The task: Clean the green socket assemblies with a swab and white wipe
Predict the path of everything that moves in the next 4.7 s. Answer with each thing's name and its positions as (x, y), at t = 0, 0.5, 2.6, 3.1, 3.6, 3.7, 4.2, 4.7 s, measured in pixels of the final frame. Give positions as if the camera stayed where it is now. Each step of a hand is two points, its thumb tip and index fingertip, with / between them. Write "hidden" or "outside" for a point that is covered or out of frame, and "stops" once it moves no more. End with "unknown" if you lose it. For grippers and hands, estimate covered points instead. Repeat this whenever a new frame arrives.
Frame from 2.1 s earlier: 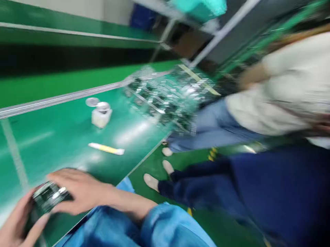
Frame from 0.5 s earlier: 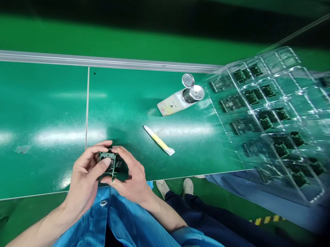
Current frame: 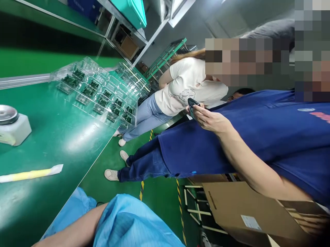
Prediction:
yellow swab wrapped in white wipe: (28, 175) (28, 175) (28, 175) (28, 175) (29, 164) (33, 164) (34, 163) (27, 193)
left hand: (121, 206)/(119, 205) outside unknown
right hand: (202, 99)/(179, 116) outside unknown

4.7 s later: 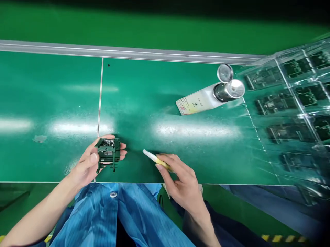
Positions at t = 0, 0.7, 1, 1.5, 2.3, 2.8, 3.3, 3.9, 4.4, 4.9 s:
yellow swab wrapped in white wipe: (160, 162) (162, 155) (158, 157) (154, 161) (136, 171) (129, 169) (129, 169) (129, 170) (150, 169) (145, 171)
right hand: (158, 162)/(153, 156) (164, 150)/(161, 150) (158, 153)/(156, 151) (142, 161)/(144, 156) (133, 167)/(128, 160) (129, 163)/(122, 157) (130, 163)/(124, 159) (129, 163)/(122, 159) (145, 161)/(139, 159) (140, 167)/(136, 160)

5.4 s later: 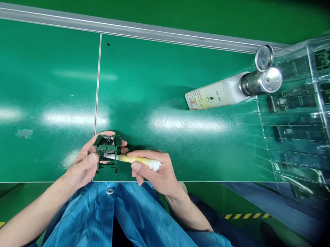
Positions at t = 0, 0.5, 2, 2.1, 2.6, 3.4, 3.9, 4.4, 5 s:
yellow swab wrapped in white wipe: (133, 160) (138, 160) (135, 157) (135, 157) (147, 158) (142, 162) (165, 156) (139, 159) (180, 142)
right hand: (131, 162)/(128, 156) (134, 159)/(129, 154) (135, 151)/(130, 157) (136, 150)/(132, 158) (142, 155)/(137, 156) (137, 161)/(130, 160) (169, 151)/(161, 151) (139, 156)/(133, 156) (185, 143)/(174, 137)

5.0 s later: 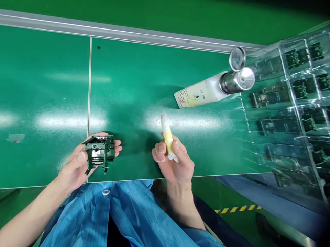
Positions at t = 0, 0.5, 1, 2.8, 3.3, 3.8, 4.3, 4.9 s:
green socket assembly: (100, 152) (101, 152) (93, 155) (98, 160) (105, 159) (108, 159) (105, 161) (108, 160)
yellow swab wrapped in white wipe: (168, 138) (161, 150) (158, 151) (160, 133) stops
left hand: (86, 149)/(108, 136) (89, 152)/(108, 136) (69, 146)/(102, 136) (74, 143)/(107, 136) (89, 149)/(101, 136) (94, 153)/(99, 143) (99, 152)/(103, 144) (88, 154)/(98, 142)
right hand: (174, 139)/(164, 134) (147, 154)/(149, 155) (145, 153)/(146, 157) (110, 198)/(137, 146) (108, 167)/(113, 140) (107, 172)/(116, 137) (108, 173)/(112, 141) (108, 179)/(118, 144)

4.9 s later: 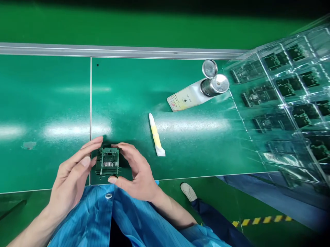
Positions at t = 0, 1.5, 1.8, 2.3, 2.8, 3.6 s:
green socket assembly: (108, 161) (111, 167) (111, 169) (111, 172) (110, 168) (113, 165)
left hand: (90, 155)/(99, 145) (105, 180)/(102, 149) (103, 182)/(100, 152) (105, 182)/(101, 153) (104, 179)/(100, 151) (107, 175)/(104, 151)
right hand: (108, 178)/(117, 146) (111, 183)/(117, 150) (111, 184)/(117, 153) (110, 184)/(114, 156) (108, 184)/(115, 151) (108, 187)/(124, 141)

